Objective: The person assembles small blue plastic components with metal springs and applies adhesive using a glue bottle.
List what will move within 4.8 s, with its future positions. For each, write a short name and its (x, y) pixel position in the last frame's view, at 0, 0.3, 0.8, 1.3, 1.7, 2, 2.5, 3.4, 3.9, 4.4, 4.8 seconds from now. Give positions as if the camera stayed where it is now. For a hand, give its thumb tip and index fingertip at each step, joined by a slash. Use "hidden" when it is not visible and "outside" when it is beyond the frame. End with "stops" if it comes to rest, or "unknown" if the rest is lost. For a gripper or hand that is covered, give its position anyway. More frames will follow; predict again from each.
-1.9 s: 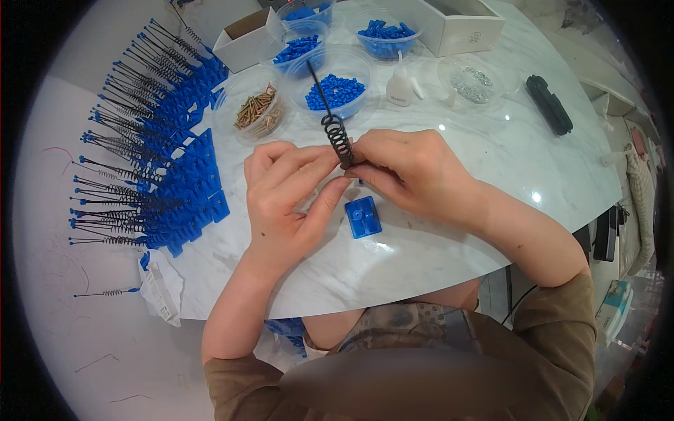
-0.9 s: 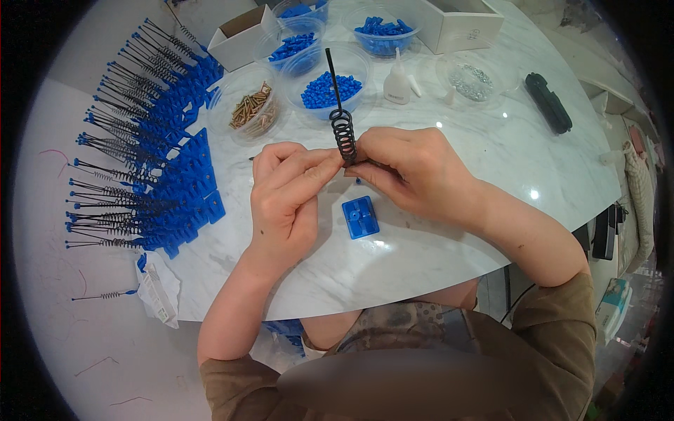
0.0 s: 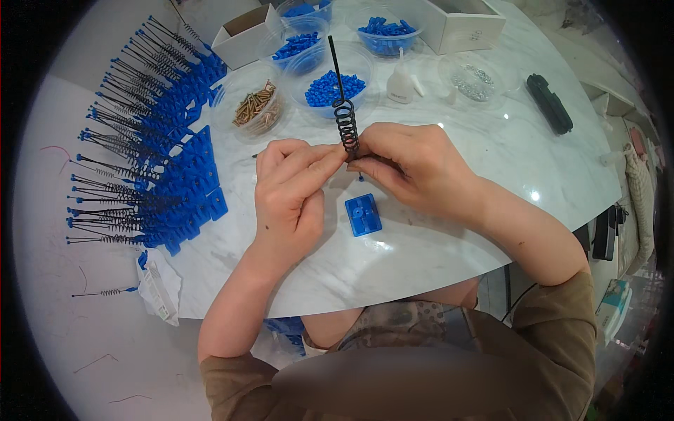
black coiled spring rod with blue tip: (347, 126) (346, 126) (347, 128) (391, 185) (375, 184) (344, 159) (344, 154) (426, 90) (457, 70) (422, 115) (430, 101)
left hand: (312, 184)/(343, 154) (310, 185)/(342, 154) (311, 188)/(342, 151) (349, 229)/(351, 217) (381, 251)/(375, 251) (359, 221)/(355, 224) (354, 216)/(353, 214) (302, 54)/(301, 45) (295, 44)/(305, 39) (338, 175)/(355, 166) (349, 170)/(368, 172)
right hand: (363, 169)/(360, 151) (363, 169)/(361, 153) (362, 168)/(361, 151) (386, 132)/(376, 112) (386, 125)/(374, 102) (369, 143)/(356, 125) (354, 199)/(339, 172) (405, 109)/(408, 77) (428, 88)/(430, 61) (408, 139)/(389, 110) (415, 129)/(395, 105)

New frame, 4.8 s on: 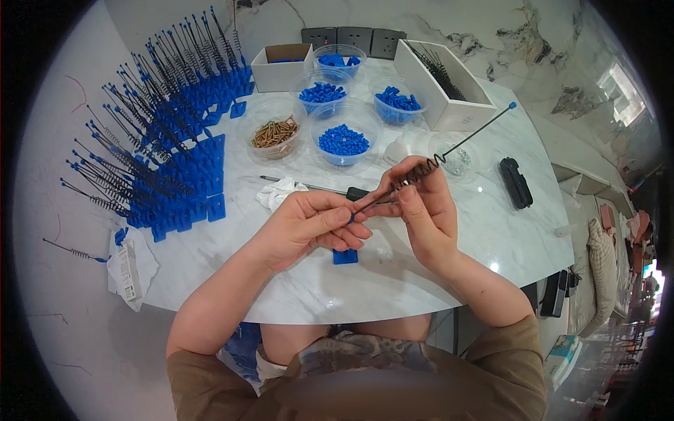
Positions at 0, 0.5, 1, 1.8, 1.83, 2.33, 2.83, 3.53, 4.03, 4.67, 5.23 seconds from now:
black coiled spring rod with blue tip: (419, 172) (417, 167) (395, 188) (312, 134) (311, 135) (284, 126) (275, 125) (280, 126) (281, 128) stops
small blue plastic sleeve: hidden (354, 218) (356, 218) (317, 162) (316, 162) (295, 155) stops
white glue bottle: (399, 148) (399, 148) (399, 148) (398, 150) (397, 150) (391, 185) (390, 199) (388, 205) stops
left hand: (346, 208)/(357, 214) (349, 216)/(362, 218) (351, 220)/(362, 214) (318, 169)/(322, 165) (318, 168)/(322, 165) (298, 159)/(306, 154) stops
right hand: (404, 189)/(394, 169) (402, 187)/(391, 165) (375, 211)/(368, 186) (395, 161)/(409, 143) (395, 161)/(409, 144) (394, 202)/(384, 178) (403, 200)/(388, 181) (393, 205)/(381, 191) stops

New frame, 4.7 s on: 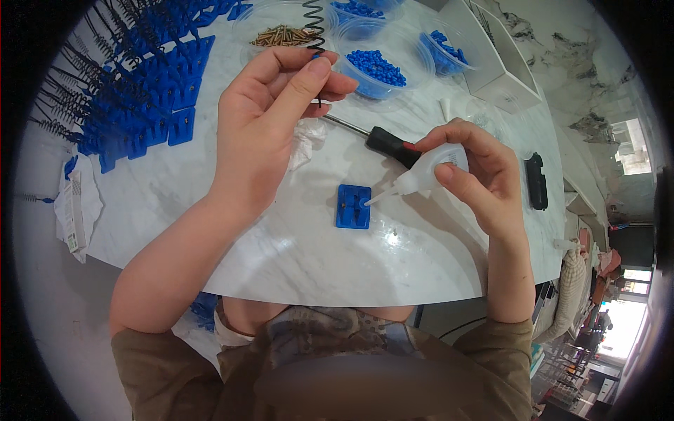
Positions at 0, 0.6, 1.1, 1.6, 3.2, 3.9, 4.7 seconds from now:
black coiled spring rod with blue tip: (314, 23) (316, 24) (316, 26) (318, 24) (319, 24) (318, 23) (304, 10)
white glue bottle: (432, 169) (433, 170) (433, 172) (435, 171) (434, 172) (434, 171) (483, 123)
right hand: (440, 174)/(426, 146) (443, 173)/(428, 145) (441, 176)/(430, 144) (442, 174)/(432, 145) (443, 178)/(430, 148) (443, 177)/(430, 147) (496, 145)/(455, 95)

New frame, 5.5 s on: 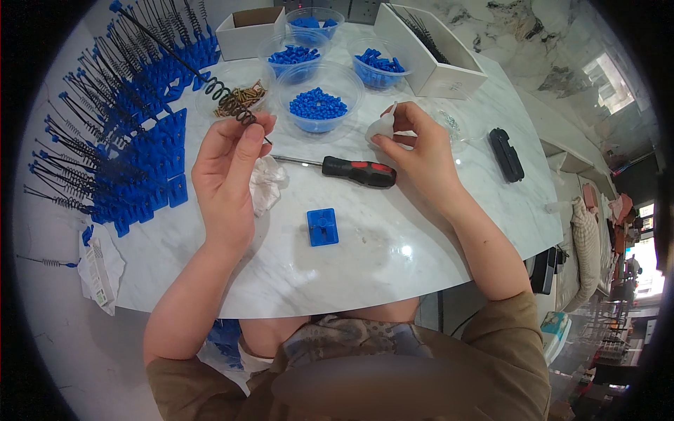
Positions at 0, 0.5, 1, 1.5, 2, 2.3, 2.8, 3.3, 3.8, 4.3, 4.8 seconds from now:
black coiled spring rod with blue tip: (225, 97) (260, 99) (332, 120) (377, 152) (385, 151) (404, 147) (394, 164) (379, 188) stops
small blue plastic sleeve: hidden hidden (315, 157) (342, 181) (351, 181) (358, 176) (350, 192) (339, 214) stops
left hand: (250, 130)/(258, 120) (276, 139)/(279, 127) (311, 167)/(313, 151) (338, 193)/(317, 170) (341, 197)/(325, 180) (307, 150)/(313, 131) (319, 236)/(324, 186) (322, 238)/(321, 217) stops
right hand: (381, 137)/(388, 115) (397, 141)/(402, 100) (376, 166)/(384, 107) (363, 179)/(358, 134) (362, 181)/(371, 127) (366, 176)/(386, 124) (365, 187)/(381, 136) (355, 206)/(352, 152) (352, 207)/(348, 155) stops

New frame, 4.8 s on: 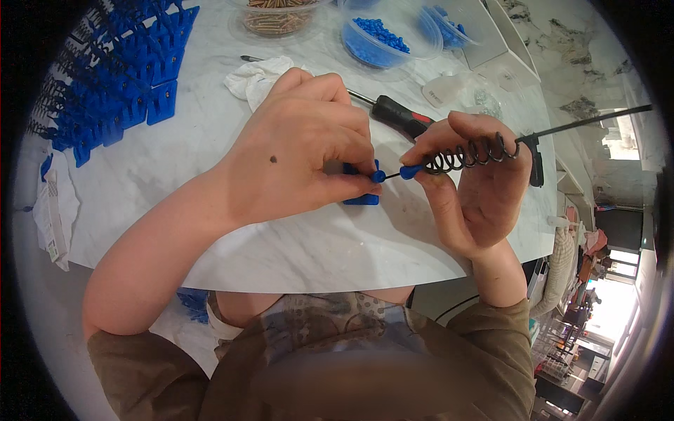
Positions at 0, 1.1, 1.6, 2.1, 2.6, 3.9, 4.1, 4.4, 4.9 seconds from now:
black coiled spring rod with blue tip: (472, 155) (473, 152) (470, 151) (470, 160) (476, 151) (474, 158) (479, 155) (471, 154) (458, 156)
right hand: (421, 167)/(463, 109) (424, 165)/(466, 113) (416, 164)/(457, 115) (415, 176)/(450, 129) (425, 165)/(466, 110) (422, 174)/(458, 126) (426, 167)/(469, 113) (420, 168)/(460, 118) (415, 168)/(454, 116)

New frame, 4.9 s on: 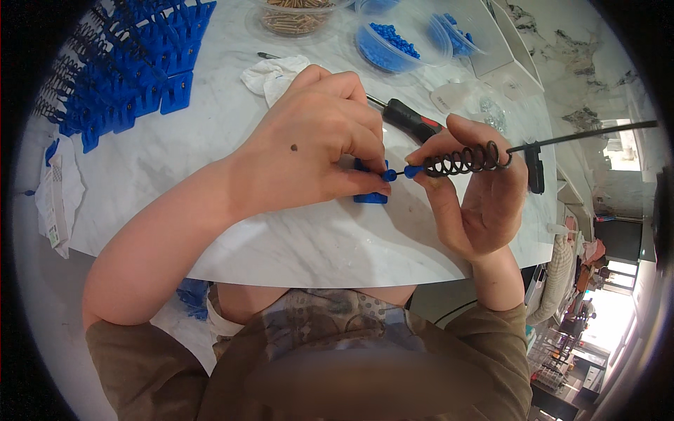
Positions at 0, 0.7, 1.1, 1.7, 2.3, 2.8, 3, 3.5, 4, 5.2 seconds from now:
black coiled spring rod with blue tip: (469, 160) (435, 159) (433, 157) (448, 158) (464, 158) (457, 155) (460, 156) (456, 160) (456, 161) (461, 152)
right hand: (427, 170)/(468, 122) (405, 178)/(431, 133) (402, 178)/(429, 134) (410, 175)/(445, 127) (418, 170)/(462, 123) (415, 169)/(453, 123) (417, 169)/(456, 122) (414, 172)/(452, 130) (414, 176)/(453, 133) (419, 167)/(460, 120)

